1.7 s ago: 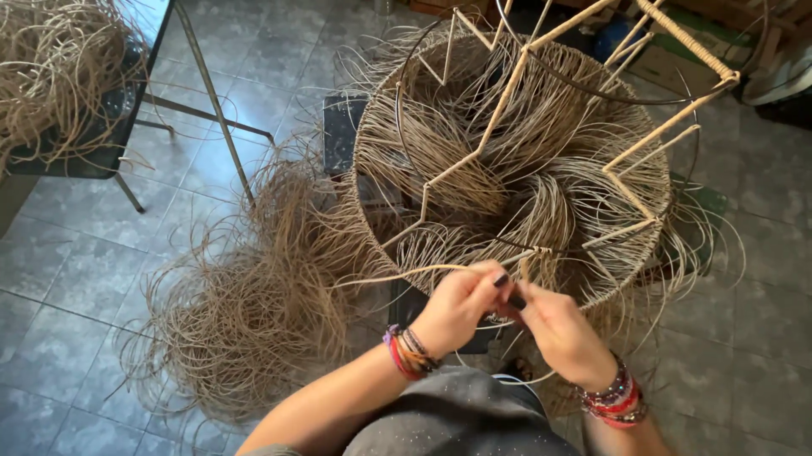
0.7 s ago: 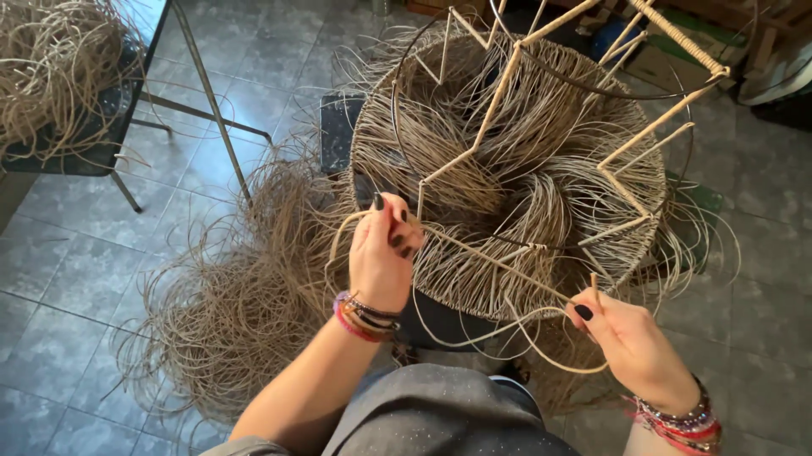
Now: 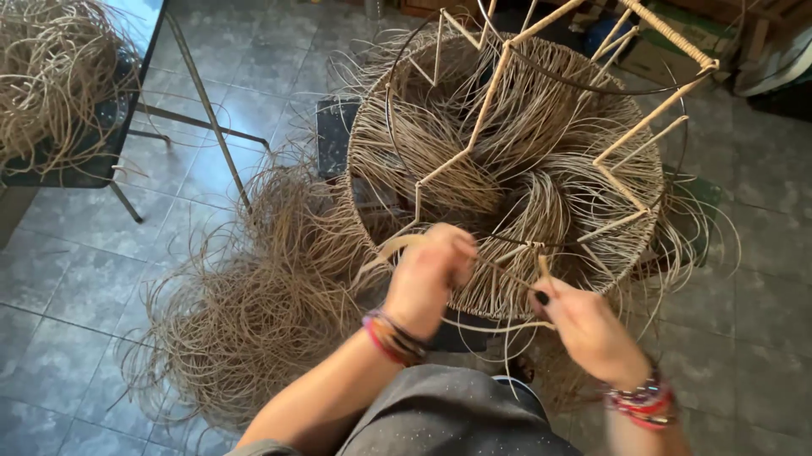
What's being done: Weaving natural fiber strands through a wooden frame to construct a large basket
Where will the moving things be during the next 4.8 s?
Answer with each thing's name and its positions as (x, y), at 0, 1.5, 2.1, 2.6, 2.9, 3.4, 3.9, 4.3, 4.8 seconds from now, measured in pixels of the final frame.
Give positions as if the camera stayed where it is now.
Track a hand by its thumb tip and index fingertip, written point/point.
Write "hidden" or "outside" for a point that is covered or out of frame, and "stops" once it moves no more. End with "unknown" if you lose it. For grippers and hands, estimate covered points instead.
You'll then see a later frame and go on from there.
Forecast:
long tan fiber strand: (543, 271) (545, 265) (545, 267) (551, 281) (543, 286) (535, 289) (530, 286) (558, 314) (566, 332)
left hand: (457, 262)/(474, 264) (479, 240)/(477, 268) (497, 242)/(506, 267) (472, 242)/(492, 259) (462, 233)/(470, 219) (529, 282)/(534, 267) (515, 265)/(521, 259) (552, 310)/(548, 308) (551, 336)/(559, 294)
right hand: (544, 298)/(530, 317) (557, 299)/(527, 301) (548, 303)/(523, 304) (552, 317)/(528, 323) (541, 307)/(525, 329) (525, 304)/(530, 338) (548, 305)/(528, 305) (567, 321)/(553, 320) (601, 340)/(588, 341)

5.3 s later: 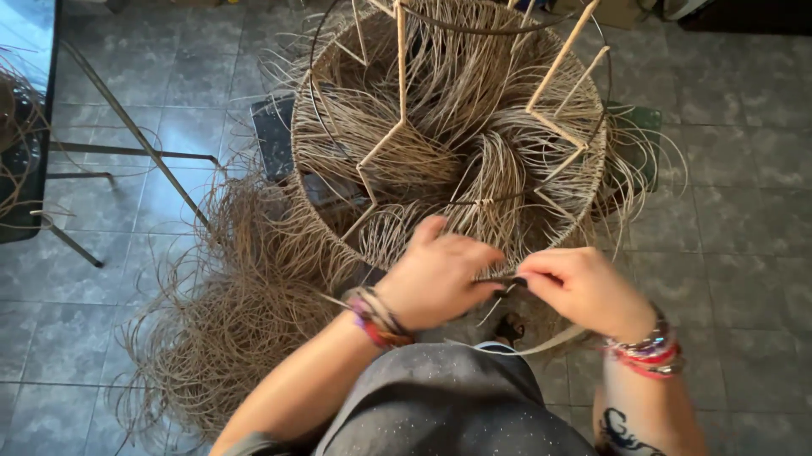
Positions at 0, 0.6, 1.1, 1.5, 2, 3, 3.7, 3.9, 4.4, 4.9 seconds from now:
long tan fiber strand: (505, 279) (510, 267) (502, 253) (494, 255) (501, 247) (482, 245) (501, 253) (511, 250) (525, 239) (574, 208)
left hand: (501, 288)/(500, 259) (485, 271)/(484, 268) (468, 265)/(465, 259) (483, 263)/(480, 251) (470, 259)/(463, 246) (438, 265)/(436, 248) (465, 274)/(463, 229) (503, 264)/(497, 251) (496, 236)/(504, 240) (547, 223)/(557, 211)
right hand: (525, 278)/(519, 281) (538, 263)/(528, 266) (533, 253)/(521, 255) (506, 247)/(496, 253) (528, 242)/(520, 250) (555, 255)/(548, 257) (538, 257)/(525, 256) (526, 252)/(510, 254) (560, 248)/(558, 255) (602, 191)/(586, 197)

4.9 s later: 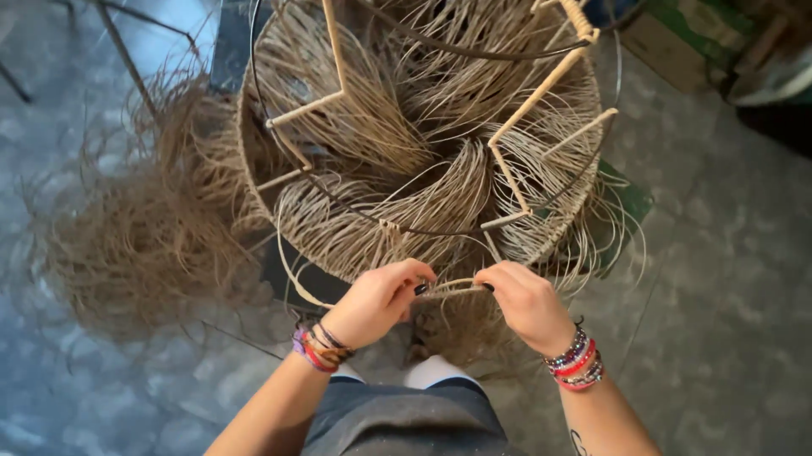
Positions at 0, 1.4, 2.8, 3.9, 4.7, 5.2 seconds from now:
long tan fiber strand: (452, 286) (447, 244) (448, 258) stops
left hand: (410, 291)/(428, 283) (454, 250)/(449, 252) (454, 276)/(462, 277) (472, 310)/(471, 326) (468, 297)/(468, 307) (466, 299)/(468, 305)
right hand: (494, 281)/(475, 278) (454, 273)/(462, 275) (462, 261)/(456, 257) stops

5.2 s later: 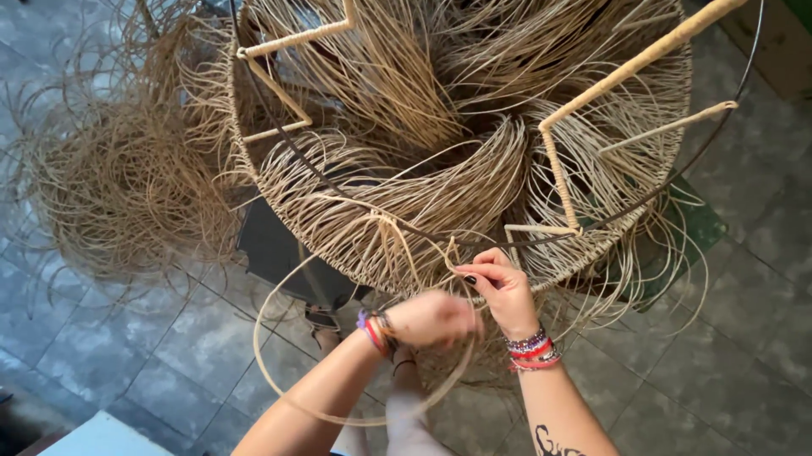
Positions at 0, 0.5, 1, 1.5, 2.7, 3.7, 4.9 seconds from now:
left hand: (468, 327)/(471, 333) (473, 317)/(470, 325) (468, 296)/(473, 300) (468, 290)/(474, 290) (448, 349)/(434, 344) (436, 188)/(435, 188) (436, 256)/(437, 242)
right hand: (466, 273)/(459, 267) (468, 272)/(459, 267) (466, 271)/(457, 265) (469, 272)/(461, 266) (459, 283)/(453, 279) (463, 285)/(457, 279) (431, 311)/(436, 325)

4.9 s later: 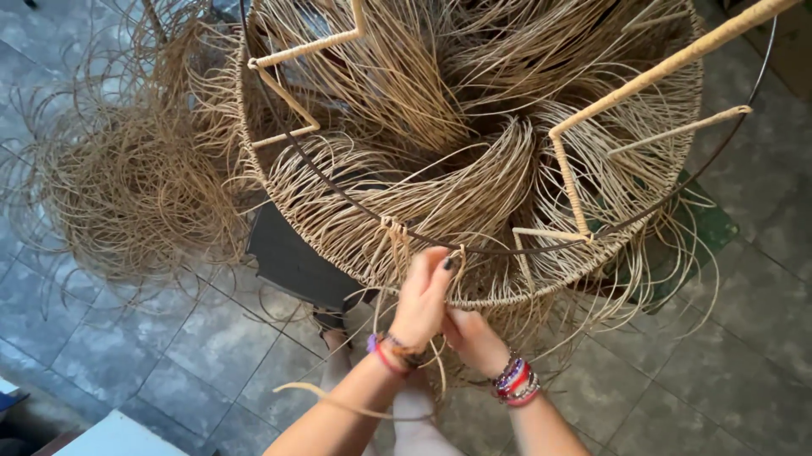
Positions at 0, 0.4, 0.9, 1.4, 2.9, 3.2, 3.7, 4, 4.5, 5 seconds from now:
long tan fiber strand: (457, 272) (458, 259) (397, 246) (390, 248) hidden hidden hidden hidden hidden hidden
long tan fiber strand: hidden hidden hidden hidden hidden hidden hidden (149, 173) outside outside
left hand: (444, 265)/(445, 249) (451, 264)/(463, 287) (404, 245)/(419, 258) (354, 302)/(365, 298) (176, 199)/(185, 191) (180, 202)/(190, 199) (175, 191)/(192, 194) (136, 169)/(156, 175) outside outside
right hand: (439, 317)/(444, 330) (482, 249)/(483, 247) (426, 263)/(412, 235) (377, 316)/(353, 301) (195, 192)/(188, 172) (198, 174)/(199, 165) (196, 182)/(201, 169) (161, 172)/(159, 166) (41, 158)/(43, 157) outside

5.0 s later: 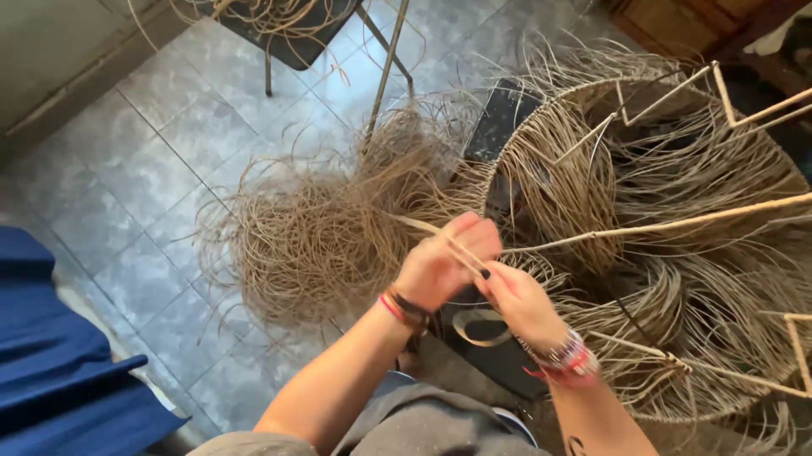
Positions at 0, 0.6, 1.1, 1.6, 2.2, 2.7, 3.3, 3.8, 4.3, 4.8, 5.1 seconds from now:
long tan fiber strand: (469, 260) (549, 286) (594, 331) (650, 376) (701, 432) outside outside outside outside outside outside
left hand: (456, 242)/(477, 218) (563, 313)/(578, 300) (629, 356)/(649, 374) (660, 385)/(676, 402) (694, 338)/(689, 357) outside outside outside outside outside outside
right hand: (486, 274)/(484, 294) (568, 336)/(564, 347) (615, 372)/(591, 366) (644, 412)/(628, 406) outside outside outside outside outside outside outside

